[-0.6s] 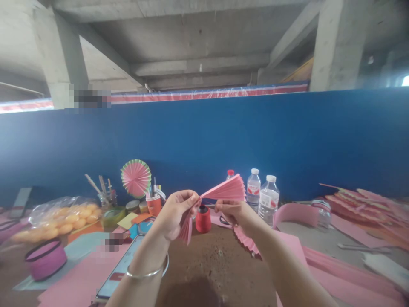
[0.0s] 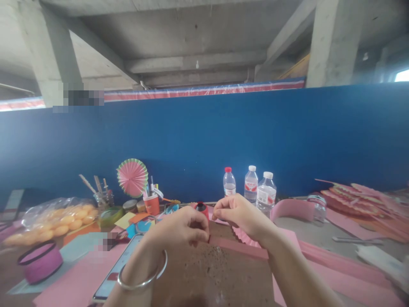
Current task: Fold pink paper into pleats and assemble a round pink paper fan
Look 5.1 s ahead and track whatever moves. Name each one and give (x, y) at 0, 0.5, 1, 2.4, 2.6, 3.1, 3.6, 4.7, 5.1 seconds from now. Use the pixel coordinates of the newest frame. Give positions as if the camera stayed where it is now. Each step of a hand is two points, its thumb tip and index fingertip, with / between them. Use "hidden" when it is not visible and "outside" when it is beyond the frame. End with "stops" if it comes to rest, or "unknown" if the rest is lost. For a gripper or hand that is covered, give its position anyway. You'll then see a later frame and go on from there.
pleated pink paper strip: (213, 240) (207, 216) (200, 194) (206, 198) (206, 197) (210, 199) (207, 205) (203, 205) (214, 209)
left hand: (207, 239)/(207, 243) (200, 220)/(202, 228) (196, 194)/(197, 200) (205, 197)/(203, 203) (206, 197)/(204, 203) (209, 200)/(209, 205) (203, 200)/(202, 204) (207, 199)/(206, 204) (206, 208)/(210, 211)
right hand: (218, 215)/(215, 221) (212, 221)/(209, 230) (208, 209)/(204, 216) (210, 208)/(211, 213) (211, 202)/(213, 209) (212, 200)/(219, 210) (210, 205)/(210, 208) (215, 208)/(208, 208) (211, 203)/(212, 211)

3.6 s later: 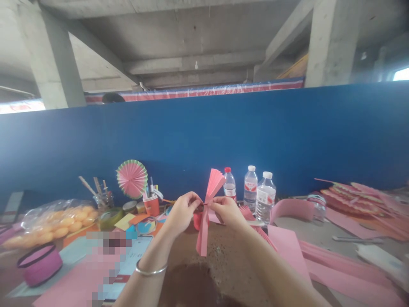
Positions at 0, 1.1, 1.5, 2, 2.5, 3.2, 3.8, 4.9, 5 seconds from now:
pleated pink paper strip: (206, 206) (202, 206) (213, 210) (216, 217) (211, 269) (201, 257) (204, 261) stops
left hand: (202, 200)/(201, 205) (206, 199)/(205, 204) (205, 209)/(210, 211) (204, 213)/(207, 216) (202, 271)/(201, 277) (199, 264)/(198, 272) (199, 254)/(202, 260) (178, 230)/(177, 228) (177, 231)/(175, 229)
right hand: (209, 206)/(209, 209) (215, 208)/(207, 209) (211, 204)/(212, 211) (214, 208)/(211, 212) (211, 257)/(206, 262) (208, 262)/(202, 265) (207, 261)/(203, 268) stops

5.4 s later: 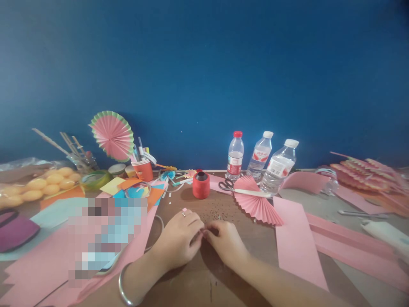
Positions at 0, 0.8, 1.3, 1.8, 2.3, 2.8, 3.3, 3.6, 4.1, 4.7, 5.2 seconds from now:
left hand: (198, 231)/(202, 234) (204, 233)/(204, 235) (200, 229)/(203, 234) (200, 229)/(205, 231) (199, 231)/(201, 237) (206, 231)/(203, 235) (207, 231)/(201, 236) (202, 234)/(202, 238) (201, 235)/(202, 238) (204, 234)/(204, 237) (205, 234)/(205, 241)
right hand: (206, 232)/(203, 238) (209, 230)/(201, 236) (211, 230)/(202, 232) (210, 230)/(202, 233) (210, 231)/(205, 232) (213, 230)/(206, 232) (213, 233)/(207, 235) (215, 235)/(211, 235) (214, 235)/(209, 237) (217, 231)/(212, 221) (222, 217)/(219, 221)

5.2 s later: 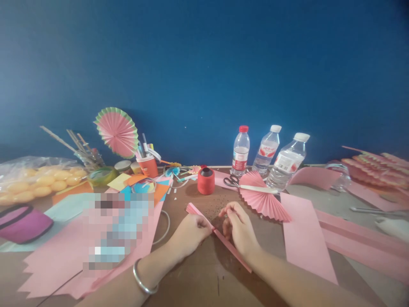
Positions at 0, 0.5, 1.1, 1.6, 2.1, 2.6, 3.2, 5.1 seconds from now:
left hand: (211, 230)/(211, 236) (207, 228)/(210, 232) (203, 226)/(209, 230) (203, 232)/(205, 236) (200, 238)/(207, 237) (195, 240)/(204, 239) (191, 239)/(202, 236) unknown
right hand: (228, 213)/(225, 216) (222, 234)/(216, 229) (219, 229)/(217, 229) (224, 233)/(218, 234) (224, 238)/(217, 236) (223, 238)/(217, 236) (222, 234)/(219, 234) (223, 224)/(215, 216)

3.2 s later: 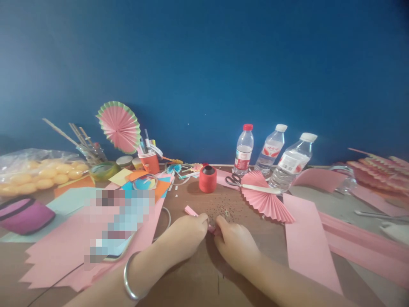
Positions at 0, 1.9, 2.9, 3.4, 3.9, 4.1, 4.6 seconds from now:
right hand: (223, 232)/(219, 232) (224, 223)/(216, 214) (214, 231)/(209, 235) (216, 231)/(212, 235) (215, 231)/(212, 236) (216, 230)/(214, 237) (218, 226)/(217, 235)

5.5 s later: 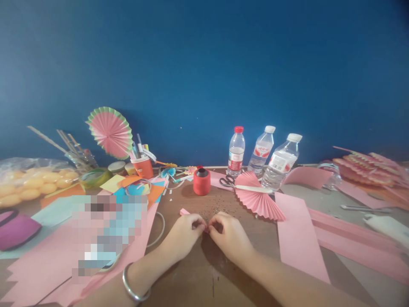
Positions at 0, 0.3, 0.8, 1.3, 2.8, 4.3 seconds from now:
right hand: (215, 228)/(211, 231) (217, 229)/(212, 230) (213, 230)/(211, 235) (217, 231)/(216, 234) (235, 207)/(239, 213) (216, 231)/(215, 233)

